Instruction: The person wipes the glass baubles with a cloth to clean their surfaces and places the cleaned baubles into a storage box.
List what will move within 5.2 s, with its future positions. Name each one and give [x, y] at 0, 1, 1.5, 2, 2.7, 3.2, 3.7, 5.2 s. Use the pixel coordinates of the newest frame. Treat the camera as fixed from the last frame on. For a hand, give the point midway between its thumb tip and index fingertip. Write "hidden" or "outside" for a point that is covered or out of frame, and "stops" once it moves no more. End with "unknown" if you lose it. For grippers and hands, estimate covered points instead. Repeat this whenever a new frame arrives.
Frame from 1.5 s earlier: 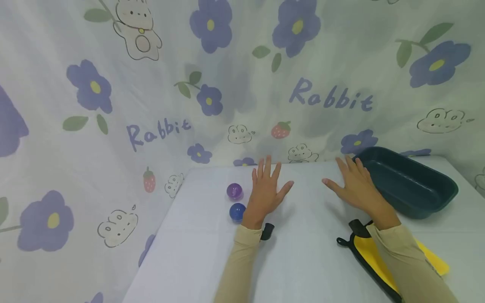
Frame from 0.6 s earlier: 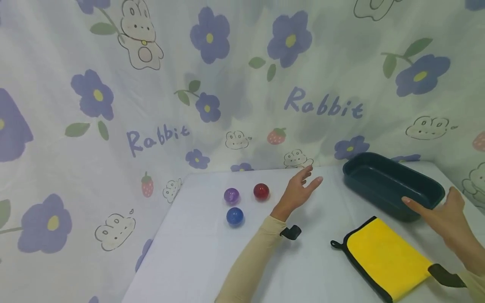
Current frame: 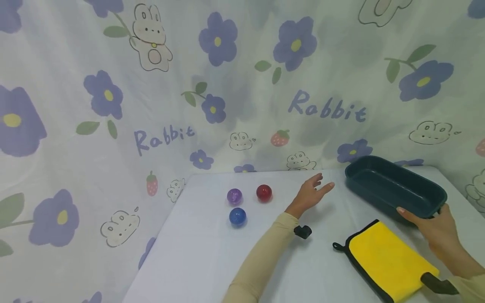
dark teal storage box: [396, 189] [380, 192] [378, 192] [370, 191] [351, 190] [341, 189] [330, 190] [313, 195]
left hand: [321, 180] [337, 183] [337, 185] [330, 187] [314, 188] [304, 191] [295, 192] [282, 201]
right hand: [413, 200] [410, 201] [405, 201] [397, 200] [380, 198] [367, 196] [356, 195] [336, 200]

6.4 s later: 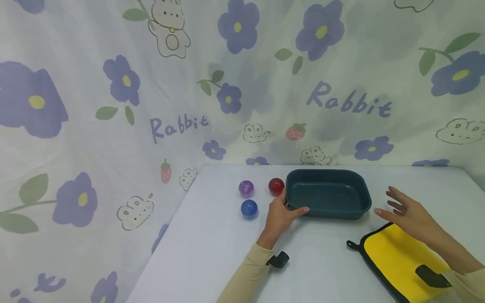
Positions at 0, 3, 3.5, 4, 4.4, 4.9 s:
yellow cloth with black trim: [402, 263] hidden [394, 252] [390, 252] [385, 248] [376, 231]
blue glass bauble: [249, 208] [249, 208] [249, 208] [249, 208] [249, 207] [261, 205]
left hand: [291, 197] [284, 192] [241, 195] [242, 208] [243, 208] [255, 206]

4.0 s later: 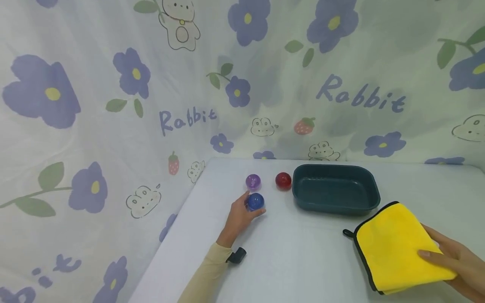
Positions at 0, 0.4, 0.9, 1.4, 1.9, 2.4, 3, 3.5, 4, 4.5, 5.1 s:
yellow cloth with black trim: [399, 249] [393, 245] [385, 228] [370, 198] [344, 179] [330, 183] [328, 183] [329, 184] [336, 184] [332, 195] [328, 191]
blue glass bauble: [255, 202] [256, 201] [268, 199] [295, 187] [317, 184] [316, 184] [313, 176] [313, 180] [325, 188] [324, 184] [314, 177]
left hand: [248, 201] [250, 202] [261, 200] [291, 189] [311, 185] [315, 185] [310, 174] [312, 181] [324, 193] [320, 185] [311, 175]
right hand: [412, 238] [407, 234] [399, 219] [381, 190] [347, 171] [325, 182] [325, 183] [324, 185] [330, 181] [329, 183] [326, 186]

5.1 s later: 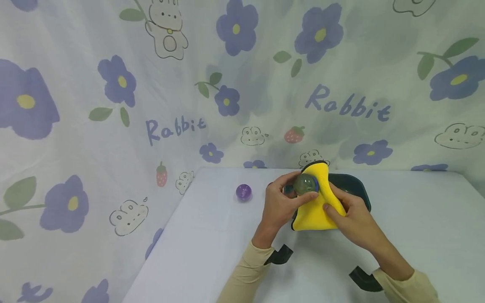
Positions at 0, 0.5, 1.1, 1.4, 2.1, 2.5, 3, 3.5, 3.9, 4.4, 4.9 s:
yellow cloth with black trim: [320, 199] [322, 192] [325, 193] [329, 194] [326, 202] [325, 202] [325, 201] [327, 195] [325, 193] [329, 195] [327, 205]
blue glass bauble: [305, 186] [305, 188] [317, 201] [317, 200] [315, 194] [315, 192] [311, 190] [310, 192] [313, 198] [316, 198] [316, 194]
left hand: [302, 184] [305, 191] [315, 204] [316, 201] [312, 194] [310, 190] [307, 187] [307, 191] [313, 198] [313, 197] [312, 192]

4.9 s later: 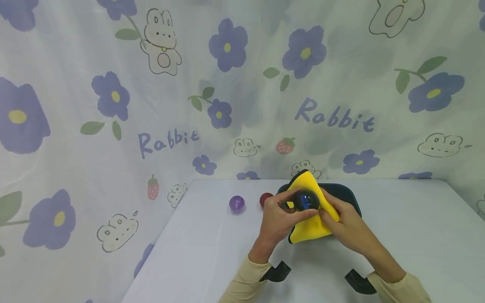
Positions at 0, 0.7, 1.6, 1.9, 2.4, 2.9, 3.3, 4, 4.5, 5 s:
yellow cloth with black trim: [318, 212] [316, 211] [319, 199] [321, 200] [318, 210] [316, 210] [317, 207] [315, 200] [320, 202] [315, 211]
left hand: [303, 200] [297, 196] [310, 210] [311, 205] [305, 198] [296, 193] [297, 196] [306, 209] [305, 202] [300, 196]

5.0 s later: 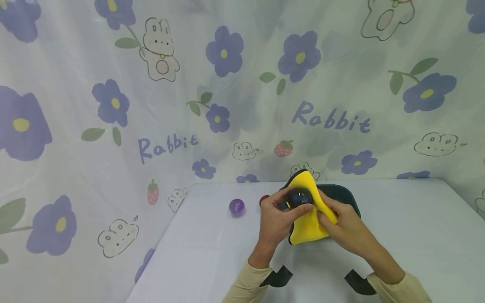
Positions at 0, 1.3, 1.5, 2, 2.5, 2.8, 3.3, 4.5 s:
yellow cloth with black trim: [313, 212] [313, 201] [314, 202] [317, 203] [314, 213] [314, 213] [313, 213] [310, 201]
blue glass bauble: [300, 199] [303, 210] [306, 211] [305, 207] [301, 202] [301, 201] [298, 198] [301, 208]
left hand: [298, 197] [303, 210] [305, 210] [304, 207] [300, 201] [299, 199] [294, 194] [301, 206]

